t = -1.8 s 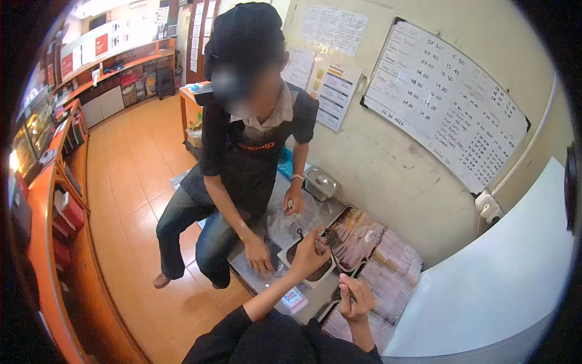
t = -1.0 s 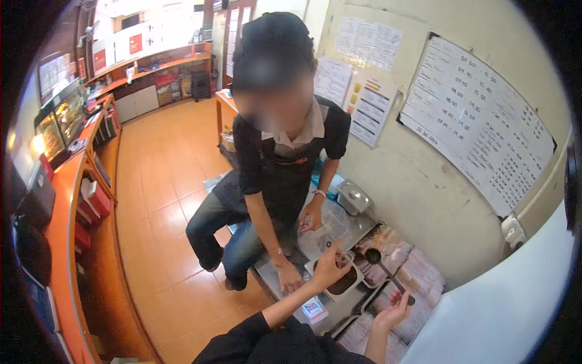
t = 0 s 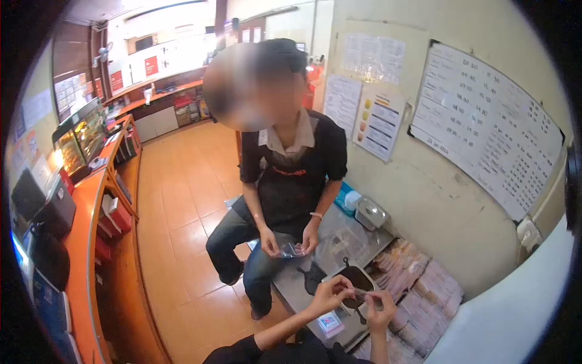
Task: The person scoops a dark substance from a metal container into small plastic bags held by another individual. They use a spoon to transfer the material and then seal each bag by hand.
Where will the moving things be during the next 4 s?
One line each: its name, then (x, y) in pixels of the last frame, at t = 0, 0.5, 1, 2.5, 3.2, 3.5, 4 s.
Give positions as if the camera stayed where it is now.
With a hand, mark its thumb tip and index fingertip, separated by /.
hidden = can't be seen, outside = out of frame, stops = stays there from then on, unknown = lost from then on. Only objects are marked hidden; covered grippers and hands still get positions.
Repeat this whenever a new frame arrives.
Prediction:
small clear plastic bag: (359, 297) (350, 304) (349, 304) (373, 322) stops
left hand: (352, 290)/(351, 287) (346, 295)/(346, 293) (349, 300)/(348, 299) (316, 305)/(316, 303) (318, 310)/(316, 301) (317, 309)/(316, 307) (319, 305)/(319, 306)
right hand: (369, 297)/(372, 295) (359, 302)/(362, 301) (352, 302)/(355, 300) (379, 320)/(382, 324) (363, 327)/(369, 332) (334, 330)/(342, 327) (334, 329)/(341, 328)

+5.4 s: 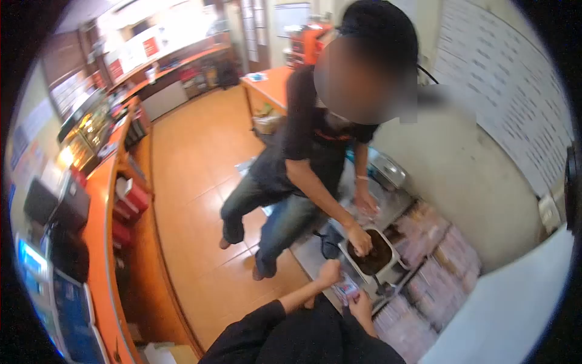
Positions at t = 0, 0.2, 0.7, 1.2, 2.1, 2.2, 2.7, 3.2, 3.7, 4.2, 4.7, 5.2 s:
black long-handled ladle: (376, 280) (376, 280) (376, 280) (376, 280) (376, 280) (376, 280) (376, 280) (376, 280) (376, 280) (376, 280) (380, 280) (376, 265)
small clear plastic bag: hidden hidden hidden (338, 273) (338, 280) (339, 281) (344, 288) (352, 291) (348, 295) (354, 289) (346, 284) (339, 281)
left hand: (341, 276)/(336, 271) (340, 274)/(335, 269) (338, 260)/(336, 258) (325, 262)/(328, 267) (329, 269)/(324, 268) (334, 271)/(326, 270) (341, 297)/(339, 295) (350, 304)/(354, 282) (347, 302)/(352, 289) (354, 295)/(360, 279) (352, 289)/(354, 276) (347, 287)/(345, 269)
right hand: (349, 297)/(356, 295) (349, 297)/(356, 297) (351, 298)/(357, 298) (337, 283)/(337, 284) (342, 292)/(344, 293) (342, 292)/(344, 293) (349, 297)/(348, 298) (356, 291)/(357, 288) (358, 294)/(359, 291) (359, 290)/(362, 289) (377, 279)/(390, 279) (377, 265)/(376, 263)

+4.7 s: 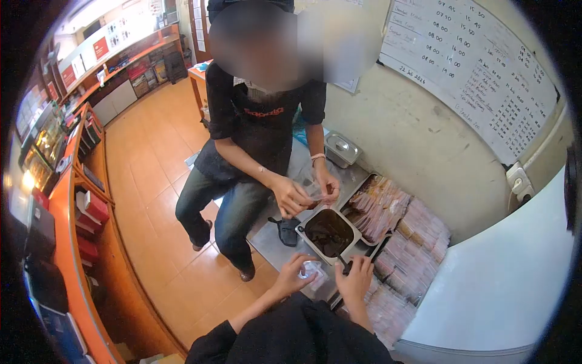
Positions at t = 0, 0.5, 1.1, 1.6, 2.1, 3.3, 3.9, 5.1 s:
black long-handled ladle: (343, 261) (337, 246) (331, 250) (333, 246) (330, 248) (334, 243) (336, 246) (365, 220)
small clear plastic bag: (308, 270) (301, 268) (294, 264) (293, 266) (306, 269) (314, 273) (312, 273) (309, 214)
left hand: (315, 275)/(315, 260) (310, 272)/(305, 254) (303, 264)/(295, 255) (304, 268)/(300, 267) (314, 275)/(310, 253) (322, 282)/(318, 258) (321, 283)/(313, 252) (319, 217)/(311, 200)
right hand: (339, 261)/(353, 260) (338, 247)/(337, 244) (330, 251)/(329, 246) (334, 250)/(331, 247) (325, 253)/(325, 249) (337, 247)/(336, 244) (349, 247)/(341, 247) (394, 238)/(386, 235)

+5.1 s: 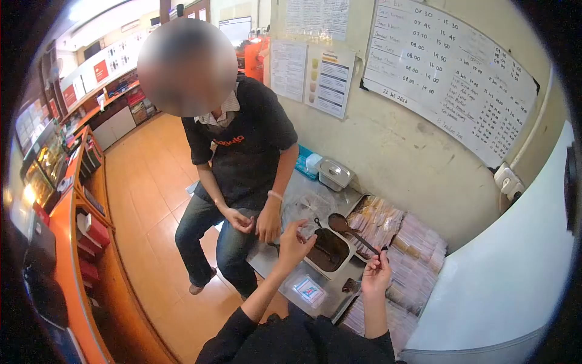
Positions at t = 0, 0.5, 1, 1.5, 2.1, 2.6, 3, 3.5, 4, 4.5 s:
black long-handled ladle: (359, 238) (361, 246) (367, 241) (371, 241) (369, 247) (359, 252) (354, 255) (370, 240) (342, 260) (346, 259)
small clear plastic bag: (305, 235) (314, 235) (328, 237) (331, 236) (337, 236) (338, 236) (336, 236) (334, 235) (306, 238) (318, 263)
left hand: (314, 237)/(306, 222) (322, 239)/(312, 216) (335, 245)/(325, 216) (340, 244)/(329, 218) (343, 241)/(334, 215) (345, 240)/(336, 214) (344, 239)/(335, 213) (341, 239)/(332, 214) (312, 246)/(302, 227) (331, 267)/(319, 256)
right hand: (387, 252)/(379, 249) (388, 259)/(380, 255) (395, 251)/(387, 247) (398, 250)/(389, 247) (387, 260)/(382, 256) (369, 268)/(370, 263) (362, 268)/(362, 263) (398, 250)/(388, 247) (362, 257)/(357, 260) (320, 271)/(321, 255)

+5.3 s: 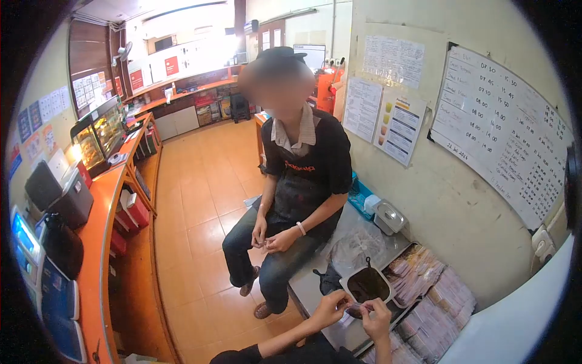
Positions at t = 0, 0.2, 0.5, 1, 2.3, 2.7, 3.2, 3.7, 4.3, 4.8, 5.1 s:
small clear plastic bag: (356, 309) (354, 308) (347, 312) (348, 315) (345, 313) (341, 314) (343, 315) (337, 314) (344, 314) (345, 319) (347, 321)
left hand: (348, 304)/(349, 301) (347, 305)/(348, 301) (344, 308)/(345, 304) (344, 312)/(343, 308) (339, 309)/(338, 307) (342, 317)/(349, 313) (340, 306)/(350, 307) (335, 300)/(346, 301) (341, 303)/(352, 303) (340, 305)/(352, 310) (344, 312)/(350, 311)
right hand: (363, 308)/(366, 307) (362, 309)/(365, 307) (352, 313)/(356, 310) (350, 316)/(354, 313) (356, 319)/(360, 316) (354, 316)/(357, 313) (385, 306)/(387, 309) (393, 328)/(399, 329) (366, 334)/(369, 331) (358, 311)/(359, 309) (358, 310)/(359, 309)

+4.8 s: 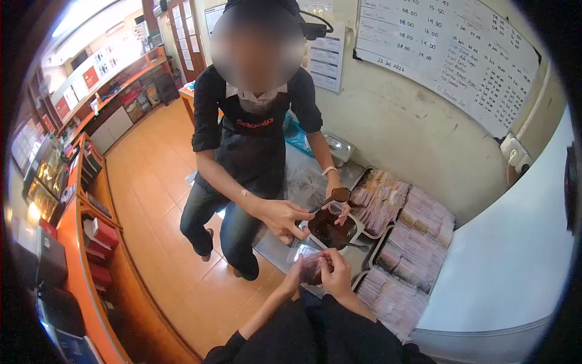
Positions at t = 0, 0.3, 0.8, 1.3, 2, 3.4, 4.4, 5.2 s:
small clear plastic bag: (313, 269) (315, 270) (314, 271) (331, 282) (360, 263) stops
left hand: (303, 255)/(319, 256) (310, 261)/(319, 258) (310, 266)/(317, 263) (315, 269)/(322, 263) (311, 264)/(318, 261) (297, 252)/(294, 248) (300, 258)/(297, 254) (284, 267)/(289, 268)
right hand: (322, 257)/(323, 255) (322, 257)/(323, 255) (318, 264)/(322, 256) (331, 283)/(334, 278) (369, 262)/(367, 265) (326, 268)/(330, 267) (323, 268)/(330, 269) (302, 272)/(306, 275)

